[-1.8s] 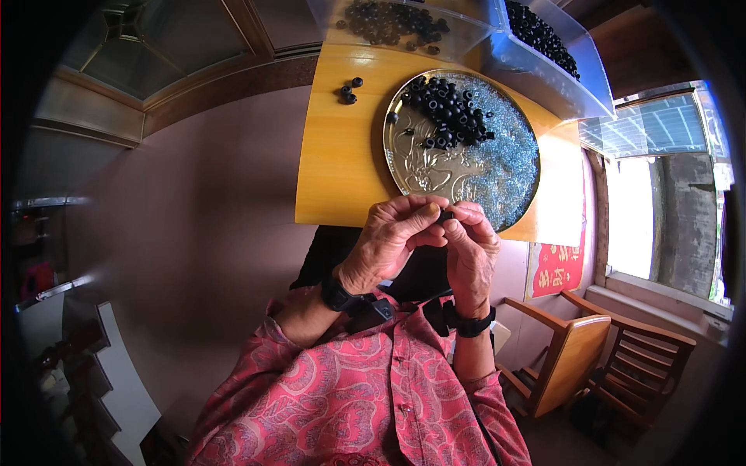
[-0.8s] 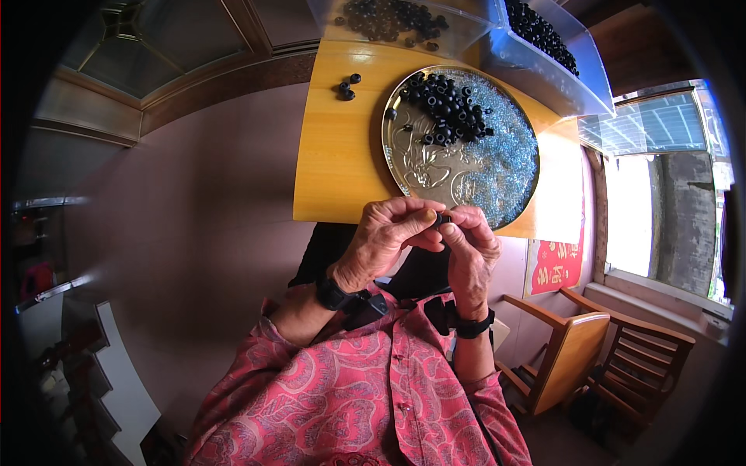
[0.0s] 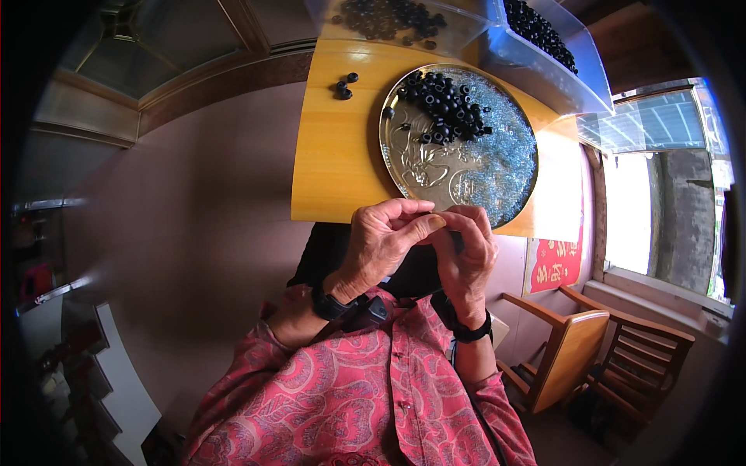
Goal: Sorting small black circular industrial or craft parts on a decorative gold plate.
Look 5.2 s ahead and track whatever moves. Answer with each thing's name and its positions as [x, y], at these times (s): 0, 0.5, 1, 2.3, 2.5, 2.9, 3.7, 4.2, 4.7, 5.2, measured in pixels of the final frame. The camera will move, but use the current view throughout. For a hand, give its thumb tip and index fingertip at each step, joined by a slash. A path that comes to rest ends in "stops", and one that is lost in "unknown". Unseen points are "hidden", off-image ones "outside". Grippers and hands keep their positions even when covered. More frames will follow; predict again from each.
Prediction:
black round plastic cap: [426, 221] [421, 221] [415, 222] [412, 144] [415, 59] hidden hidden hidden hidden hidden
black round plastic cap: hidden hidden hidden hidden hidden hidden [425, 161] [422, 177] [419, 195] [415, 199]
left hand: [436, 220]/[435, 207] [423, 216]/[430, 208] [398, 225]/[420, 210] [421, 152]/[422, 130] [432, 61]/[419, 50] [438, 48]/[426, 38] [423, 172]/[427, 153] [427, 169]/[426, 160] [419, 191]/[422, 184] [404, 192]/[418, 186]
right hand: [434, 227]/[441, 216] [440, 229]/[445, 211] [378, 231]/[399, 200] [409, 229]/[413, 213] [415, 227]/[419, 212] [432, 220]/[444, 205] [435, 220]/[443, 209] [464, 217]/[468, 213] [454, 217]/[457, 211] [451, 209]/[456, 208]

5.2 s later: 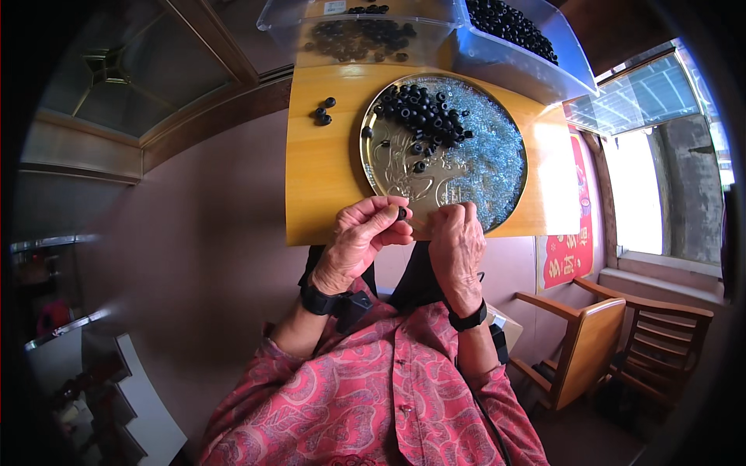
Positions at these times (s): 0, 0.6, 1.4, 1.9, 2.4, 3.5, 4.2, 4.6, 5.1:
small black plastic insert: hidden hidden hidden hidden hidden [420, 175] hidden hidden [425, 213]
left hand: [389, 208]/[403, 200] [399, 214]/[411, 205] [392, 222]/[410, 215] [392, 219]/[406, 212] [390, 218]/[404, 211] [382, 214]/[396, 209] [392, 213]/[406, 199] [392, 216]/[408, 205] [391, 215]/[409, 207]
right hand: [441, 218]/[446, 216] [426, 225]/[432, 211] [417, 222]/[421, 205] [409, 225]/[415, 206] [408, 222]/[414, 205] [438, 189]/[435, 173] [419, 209]/[420, 202] [422, 216]/[417, 198] [431, 217]/[426, 205]

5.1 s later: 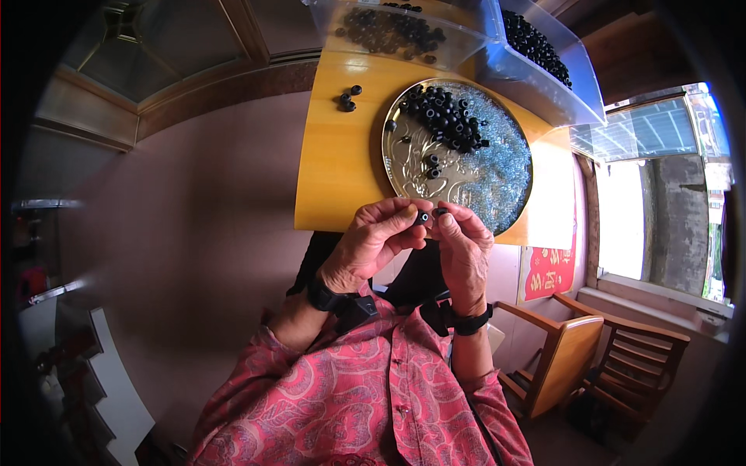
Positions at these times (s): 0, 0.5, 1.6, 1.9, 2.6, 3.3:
right hand: [446, 217]/[441, 205] [437, 225]/[440, 213] [436, 227]/[442, 216] [436, 228]/[441, 216] [432, 230]/[439, 218] [423, 238]/[430, 228]

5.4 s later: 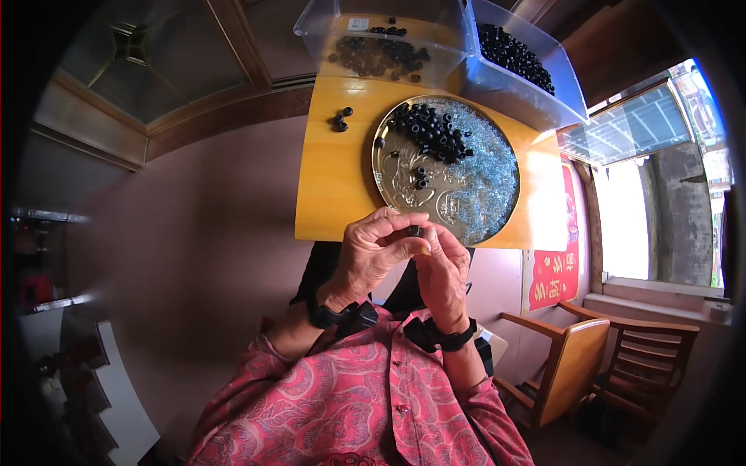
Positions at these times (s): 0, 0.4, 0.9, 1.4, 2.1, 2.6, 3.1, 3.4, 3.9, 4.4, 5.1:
black round plastic cap: hidden hidden hidden hidden hidden hidden hidden [400, 206] [405, 224] stops
left hand: [425, 246]/[425, 218] [434, 246]/[436, 219] [415, 80]/[417, 85] [425, 141]/[424, 135] [415, 189]/[419, 177] [413, 183]/[418, 174] [407, 190]/[413, 185] [393, 204]/[402, 196] [397, 218]/[406, 213] [402, 226]/[410, 221] [400, 226]/[409, 221]
right hand: [432, 230]/[413, 222] [434, 237]/[426, 225] [431, 241]/[420, 236] [429, 240]/[423, 236] [420, 241]/[420, 237] [423, 239]/[426, 233] [434, 209]/[434, 193] [423, 203]/[424, 182] [457, 221]/[461, 210] [448, 224]/[449, 218] [435, 201]/[438, 184]

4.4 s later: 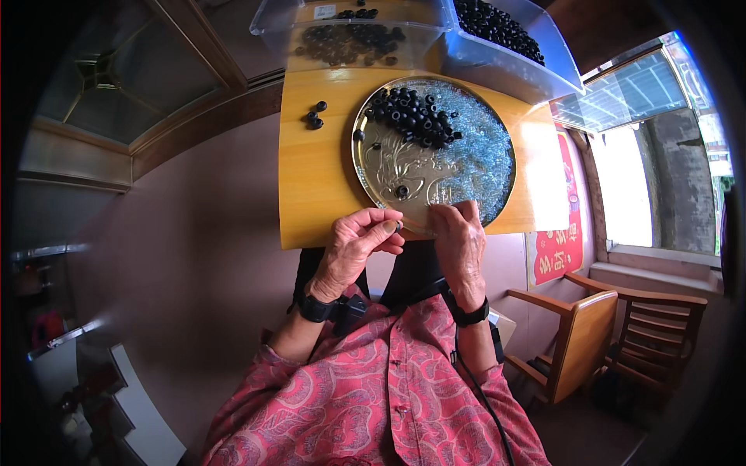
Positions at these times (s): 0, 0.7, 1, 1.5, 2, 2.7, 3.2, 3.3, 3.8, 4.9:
left hand: [391, 223]/[400, 216] [389, 223]/[399, 216] [384, 219]/[396, 210] [383, 216]/[394, 203] [376, 215]/[390, 206] [385, 225]/[393, 213] [390, 232]/[399, 225] [391, 233]/[400, 227] [389, 231]/[403, 224] [378, 224]/[392, 215]
right hand: [441, 214]/[442, 207] [425, 190]/[426, 172] [427, 189]/[428, 181] [417, 230]/[411, 221] [416, 230]/[417, 227] [411, 236]/[411, 231] [408, 240]/[411, 236] [406, 240]/[409, 237] [409, 233]/[415, 230] [437, 221]/[419, 208]

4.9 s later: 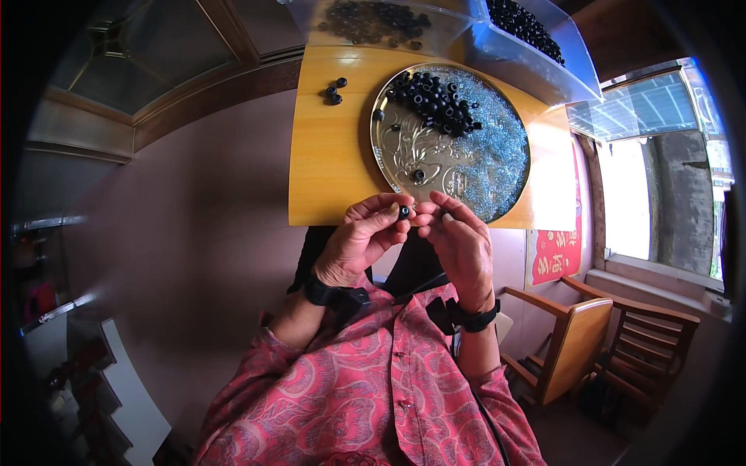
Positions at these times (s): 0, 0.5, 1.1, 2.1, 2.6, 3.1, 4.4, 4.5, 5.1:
black round plastic cap: [403, 212] [403, 210] [411, 214] [416, 216] [420, 218] [423, 218] [428, 222] stops
left hand: [392, 207]/[407, 199] [389, 204]/[405, 196] [400, 207]/[416, 201] [404, 208]/[420, 202] [407, 211]/[423, 204] [409, 214]/[423, 204] [416, 220]/[428, 212] stops
right hand: [452, 209]/[434, 194] [444, 214]/[436, 199] [432, 214]/[428, 197] [442, 222]/[444, 211] [428, 227]/[436, 218] [427, 228]/[435, 218] [429, 230]/[434, 221] [430, 230]/[434, 221] [435, 224]/[433, 213]

